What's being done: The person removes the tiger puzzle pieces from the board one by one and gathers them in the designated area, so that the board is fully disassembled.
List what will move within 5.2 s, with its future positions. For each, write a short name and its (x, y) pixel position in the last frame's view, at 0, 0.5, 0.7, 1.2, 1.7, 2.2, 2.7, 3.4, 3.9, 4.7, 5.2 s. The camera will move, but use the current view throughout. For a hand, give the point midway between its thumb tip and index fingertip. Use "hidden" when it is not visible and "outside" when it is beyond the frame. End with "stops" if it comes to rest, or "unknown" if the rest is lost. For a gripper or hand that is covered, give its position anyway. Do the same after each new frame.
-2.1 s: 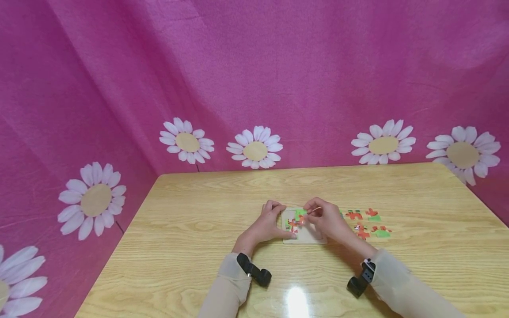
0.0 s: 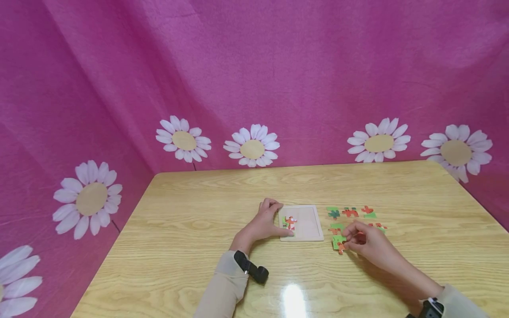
right hand: (342, 237) (343, 239) (344, 239) (344, 240) (345, 239) (336, 233) (318, 223) (296, 217) (293, 217) stops

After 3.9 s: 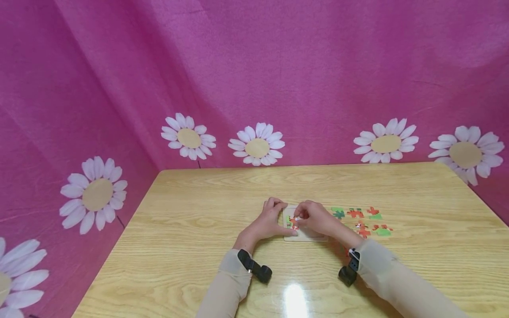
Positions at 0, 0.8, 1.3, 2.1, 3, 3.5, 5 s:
orange, white and green edge puzzle piece: (293, 220) (293, 220) (293, 220) (298, 221) (314, 227) (324, 232) (362, 245)
right hand: (297, 217) (297, 216) (297, 215) (304, 216) (319, 221) (330, 226) (363, 238)

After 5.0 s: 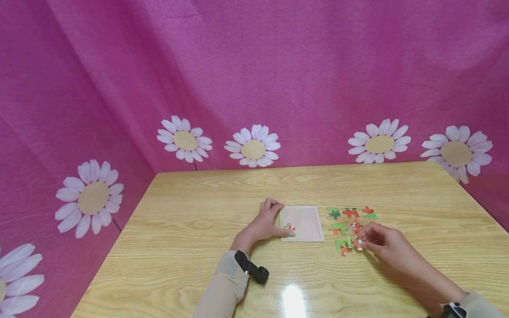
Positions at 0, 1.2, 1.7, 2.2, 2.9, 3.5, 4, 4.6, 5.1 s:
right hand: (358, 237) (366, 239) (365, 239) (355, 233) (312, 224) (296, 223) stops

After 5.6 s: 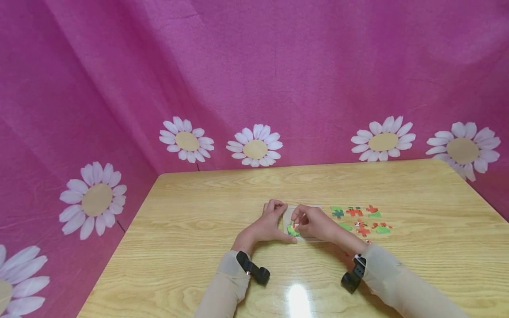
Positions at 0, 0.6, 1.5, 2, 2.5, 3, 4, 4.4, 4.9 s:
bright green corner puzzle piece: (293, 230) (296, 228) (314, 230) (330, 231) (342, 234) (355, 237) (384, 244) (390, 247) (391, 247)
right hand: (296, 222) (298, 220) (315, 220) (330, 223) (342, 225) (354, 227) (381, 233) (386, 235) (386, 235)

